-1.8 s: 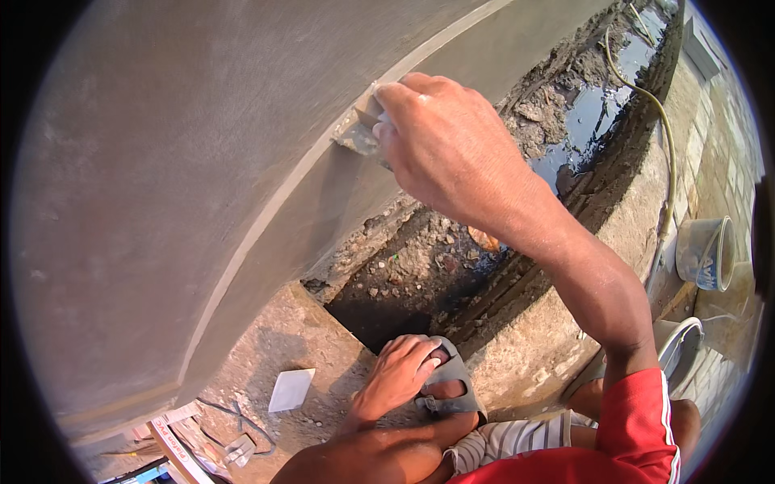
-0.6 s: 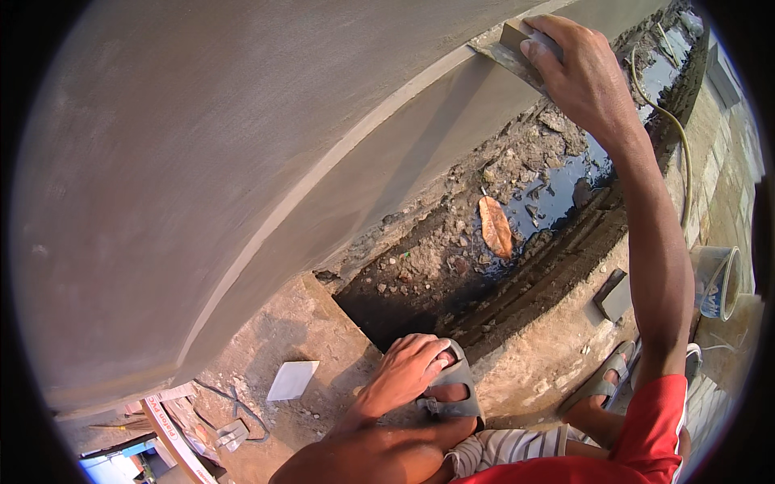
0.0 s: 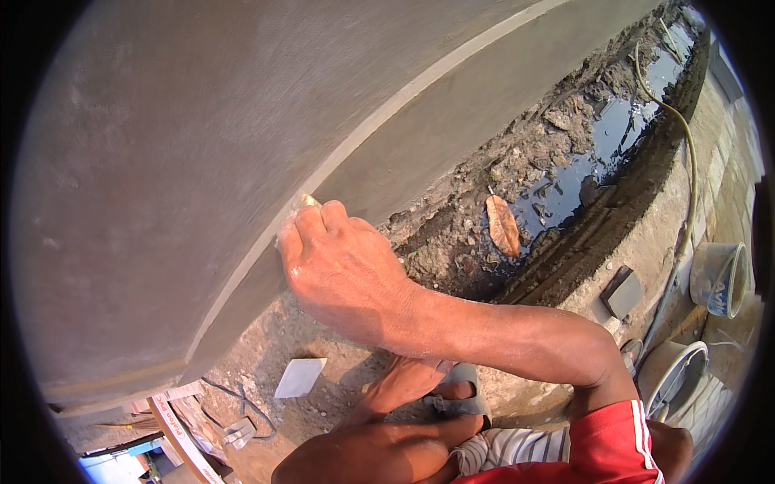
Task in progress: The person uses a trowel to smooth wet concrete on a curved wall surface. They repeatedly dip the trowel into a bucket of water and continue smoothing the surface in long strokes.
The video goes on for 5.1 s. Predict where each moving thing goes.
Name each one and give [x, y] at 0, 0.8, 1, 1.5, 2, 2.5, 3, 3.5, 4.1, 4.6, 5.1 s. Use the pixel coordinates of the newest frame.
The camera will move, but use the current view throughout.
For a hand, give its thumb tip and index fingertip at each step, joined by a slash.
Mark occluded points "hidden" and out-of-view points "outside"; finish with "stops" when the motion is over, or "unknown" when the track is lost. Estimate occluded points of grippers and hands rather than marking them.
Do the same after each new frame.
small flat trowel with wooden block handle: [299, 211] [320, 186] [374, 178] [382, 199] [396, 204] [441, 146] [494, 74] [499, 50] [519, 102] [544, 115] [575, 14]
left hand: [455, 358]/[458, 338] [461, 367]/[471, 349] [477, 382]/[490, 365] [460, 375]/[471, 355] [225, 466]/[219, 465] [233, 393]/[230, 354] [235, 425]/[231, 389] [319, 428]/[312, 391] [377, 388]/[379, 374] [410, 384]/[412, 363] [413, 380]/[414, 359]
right hand: [312, 265]/[310, 245] [331, 241]/[332, 220] [397, 202]/[408, 165] [393, 219]/[404, 195] [407, 228]/[414, 203] [445, 172]/[462, 150] [493, 94]/[512, 78] [503, 68]/[522, 55] [531, 101]/[540, 92] [555, 121]/[557, 106] [593, 12]/outside

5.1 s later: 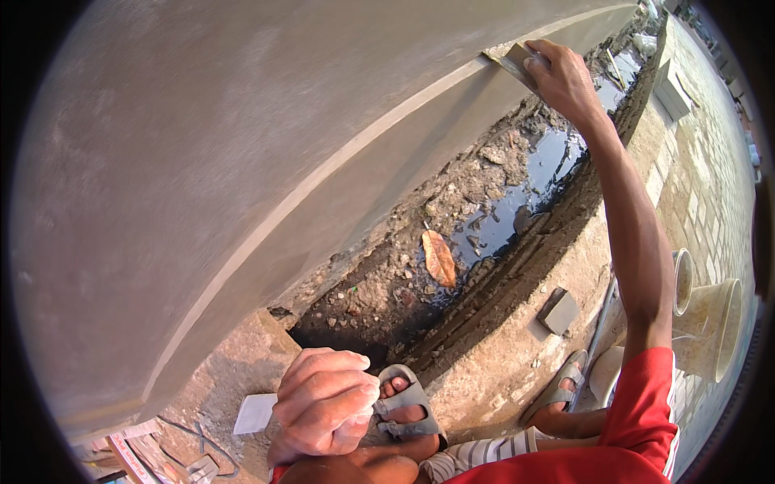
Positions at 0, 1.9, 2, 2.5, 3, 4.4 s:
small flat trowel with wooden block handle: [516, 62] [514, 112] [538, 75] [548, 49] [538, 60] [491, 84]
left hand: [368, 406]/[365, 388] [386, 385]/[383, 371] [376, 384]/[376, 369] [383, 376]/[380, 360] [395, 374]/[396, 359] [436, 369]/[434, 354]
right hand: [533, 59]/[529, 44] [520, 114]/[526, 108] [542, 77]/[549, 75] [549, 55]/[559, 51] [539, 63]/[549, 62] [517, 83]/[513, 67]

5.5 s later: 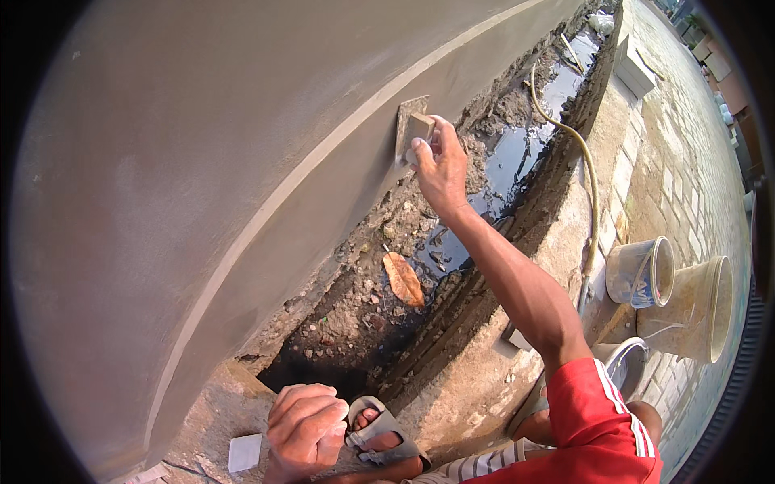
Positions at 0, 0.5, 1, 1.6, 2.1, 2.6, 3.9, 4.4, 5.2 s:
small flat trowel with wooden block handle: [413, 129] [368, 175] [370, 185] [360, 135] [407, 116] [224, 310] [348, 182] [366, 170] [456, 77]
right hand: [420, 142]/[429, 119] [379, 181]/[389, 157] [377, 200]/[387, 174] [360, 160]/[375, 124] [420, 109]/[428, 86] [239, 304]/[247, 258] [354, 203]/[363, 169] [373, 187]/[379, 161] [464, 78]/[473, 61]

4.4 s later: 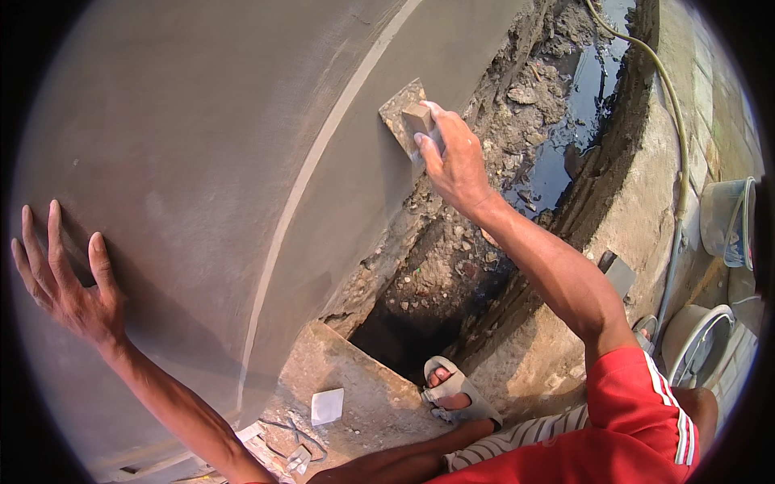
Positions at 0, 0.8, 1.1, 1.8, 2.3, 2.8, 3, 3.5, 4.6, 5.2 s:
small flat trowel with wooden block handle: [412, 119] outside [476, 45] outside outside outside outside outside [613, 135] [698, 347]
left hand: [85, 231]/[55, 204] [80, 241]/[51, 215] [76, 239]/[42, 212] [80, 243]/[49, 216] [80, 251]/[50, 226] [79, 241]/[46, 214] stops
right hand: [423, 135]/[424, 107] outside [479, 52]/[482, 31] outside outside outside outside outside [625, 131]/[614, 108] [704, 352]/[702, 341]

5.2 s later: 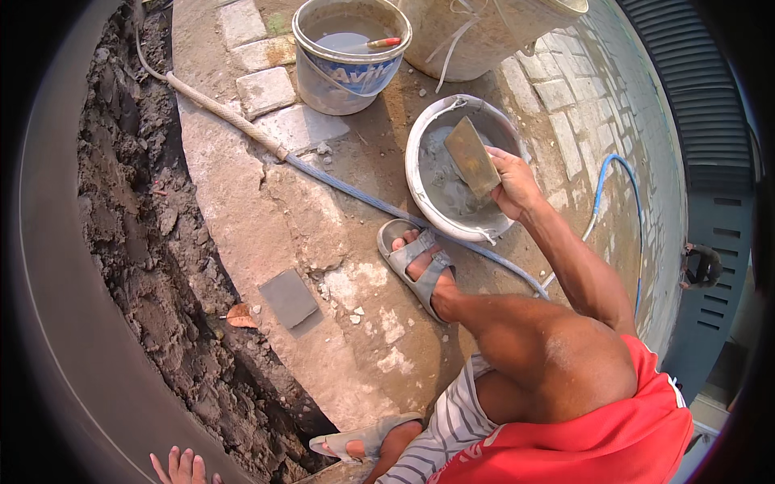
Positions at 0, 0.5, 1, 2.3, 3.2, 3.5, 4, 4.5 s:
small flat trowel with wooden block handle: [472, 159] [452, 149] [446, 157] hidden [61, 277] [61, 285] [60, 276] [46, 274]
right hand: [483, 153]/[471, 147] [465, 149]/[460, 140] [459, 158]/[455, 149] unknown

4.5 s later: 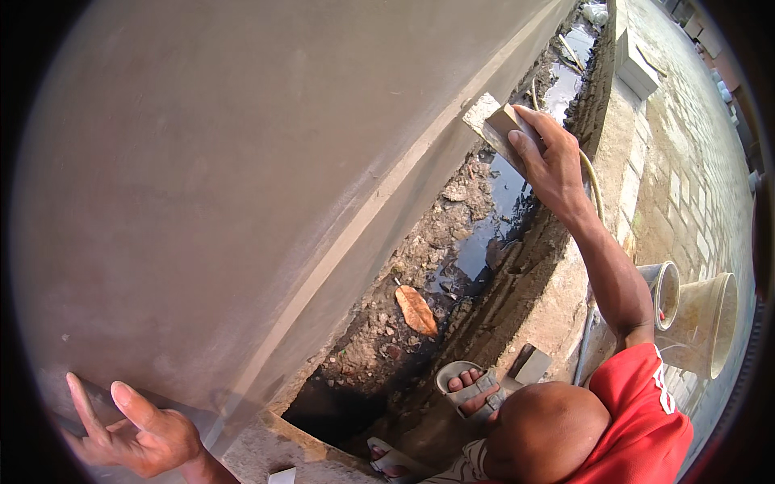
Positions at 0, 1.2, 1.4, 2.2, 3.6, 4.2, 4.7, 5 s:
small flat trowel with wooden block handle: [500, 126] [494, 99] [445, 154] [432, 240] [393, 220] [463, 154] [456, 162] [434, 207]
right hand: [517, 133]/[517, 107] [513, 97]/[511, 79] [468, 156]/[460, 139] [443, 232]/[437, 219] [427, 222]/[416, 189] [466, 166]/[478, 131] [459, 178]/[469, 143] [449, 208]/[452, 181]

